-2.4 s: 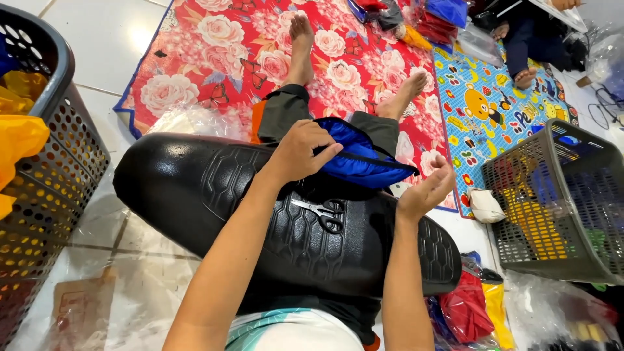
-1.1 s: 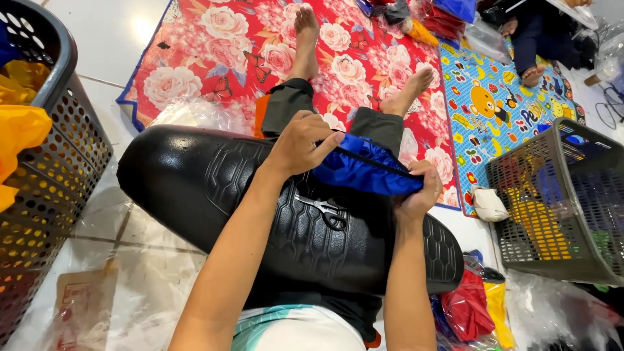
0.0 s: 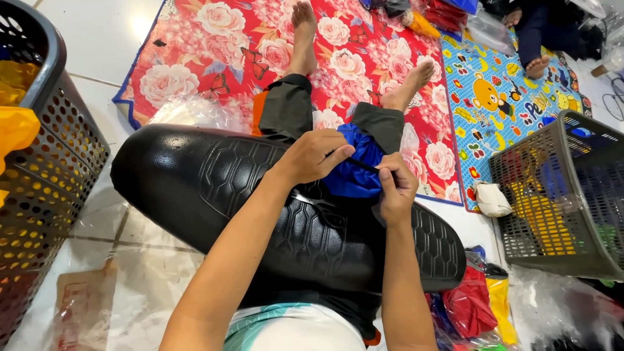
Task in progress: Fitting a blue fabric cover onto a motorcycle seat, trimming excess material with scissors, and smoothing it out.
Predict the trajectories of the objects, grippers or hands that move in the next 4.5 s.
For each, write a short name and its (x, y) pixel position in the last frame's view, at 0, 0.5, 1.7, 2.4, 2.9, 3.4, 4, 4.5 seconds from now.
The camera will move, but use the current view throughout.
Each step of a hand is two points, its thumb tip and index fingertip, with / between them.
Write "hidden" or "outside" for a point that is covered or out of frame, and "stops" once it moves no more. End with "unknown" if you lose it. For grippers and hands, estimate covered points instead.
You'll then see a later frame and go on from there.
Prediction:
blue fabric seat cover with black trim: (355, 168) (370, 177) (361, 163) (352, 163) (352, 157) (351, 167) stops
left hand: (352, 144)/(338, 158) (356, 147)/(346, 154) (333, 123)/(339, 124) (345, 128)/(356, 131) (342, 130)/(349, 119) (350, 160)/(351, 158) (344, 149)/(336, 161) (347, 158)/(355, 150)
right hand: (384, 168)/(374, 172) (441, 169)/(425, 178) (413, 175)/(432, 156) (385, 171)/(375, 171) (405, 177)/(401, 176) (414, 169)/(412, 165) stops

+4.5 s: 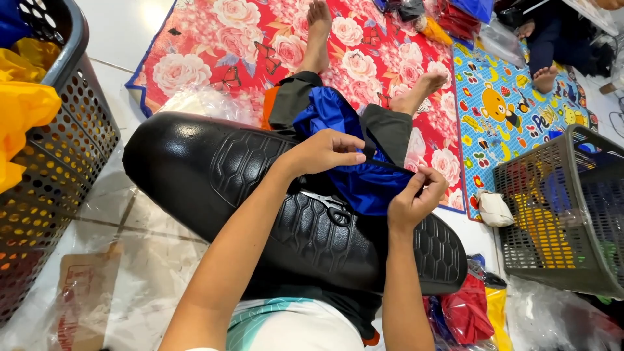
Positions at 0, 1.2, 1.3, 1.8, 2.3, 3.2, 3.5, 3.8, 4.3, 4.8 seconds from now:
blue fabric seat cover with black trim: (361, 171) (365, 172) (364, 172) (364, 172) (355, 170) (372, 177) (373, 169) (373, 166) (378, 175) (377, 167)
left hand: (357, 158)/(365, 151) (357, 142)/(346, 146) (356, 141)/(345, 147) (356, 143)/(341, 148) (355, 145)/(367, 130) (354, 156)/(362, 151) (339, 120)/(355, 120) (342, 117)/(355, 108) (351, 142)/(362, 135) (359, 168)/(378, 144)
right hand: (422, 170)/(419, 167) (378, 197)/(364, 198) (377, 196)/(365, 197) (375, 195)/(367, 195) (411, 182)/(408, 179) (460, 190)/(460, 186) (460, 191)/(460, 186) (466, 187)/(466, 184) (467, 176)/(468, 173) (408, 181)/(417, 166)

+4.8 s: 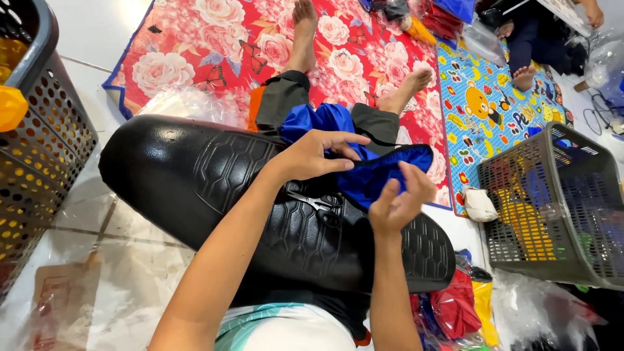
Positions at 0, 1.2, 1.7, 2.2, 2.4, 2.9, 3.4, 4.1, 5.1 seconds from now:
left hand: (348, 167)/(366, 142) (344, 149)/(341, 145) (344, 149)/(333, 156) (337, 139)/(336, 146) (341, 147)/(341, 153) (353, 166)/(354, 159) (347, 161)/(347, 156) (348, 150)/(356, 146) (344, 179)/(355, 166)
right hand: (397, 179)/(405, 164) (397, 172)/(392, 171) (419, 172)/(423, 170) (410, 164)/(414, 168) (406, 165)/(410, 167) (368, 168)/(360, 166) (385, 169)/(373, 171) (387, 163)/(382, 159) (408, 179)/(396, 179)

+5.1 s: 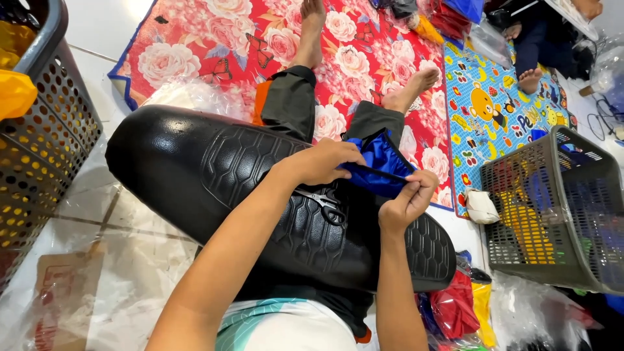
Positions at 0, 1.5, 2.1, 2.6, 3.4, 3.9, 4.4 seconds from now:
blue fabric seat cover with black trim: (376, 168) (369, 155) (377, 163) (375, 163) (368, 164) stops
left hand: (350, 177)/(362, 165) (353, 173)/(361, 161) (357, 160)/(356, 140) (347, 165)/(340, 141) (349, 144)/(356, 140) (346, 159)/(357, 136) (346, 159)/(350, 139)
right hand: (416, 179)/(403, 179) (371, 165)/(369, 157) (425, 190)/(412, 187) (443, 176)/(435, 173) (434, 166)/(432, 161) stops

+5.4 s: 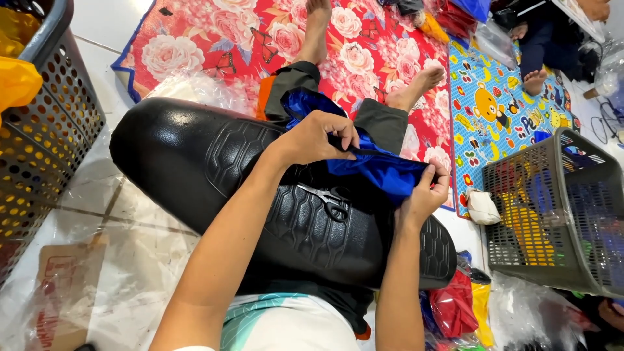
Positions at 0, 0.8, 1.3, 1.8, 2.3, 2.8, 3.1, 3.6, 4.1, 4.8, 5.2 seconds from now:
blue fabric seat cover with black trim: (369, 165) (365, 160) (365, 159) (365, 158) (362, 150) (358, 151) (359, 150) (357, 150) stops
black-handled scissors: (325, 197) (325, 197) (325, 197) (325, 197) (325, 197) (327, 195) (341, 203) (393, 168) (370, 171) stops
left hand: (354, 161)/(345, 149) (354, 138)/(355, 136) (350, 132)/(354, 131) (355, 139)/(356, 114) (354, 142)/(357, 114) (362, 146)/(364, 126) (357, 144)/(364, 123) (350, 149)/(362, 125) (343, 156)/(365, 135) stops
right hand: (430, 164)/(429, 159) (426, 164)/(425, 158) (428, 163)/(427, 157) (424, 163)/(423, 156) (436, 173)/(444, 173) (336, 206)/(335, 190) (351, 219)/(352, 200) (386, 180)/(412, 174) (368, 186)/(391, 176) (367, 185)/(381, 172) (368, 186)/(380, 174)

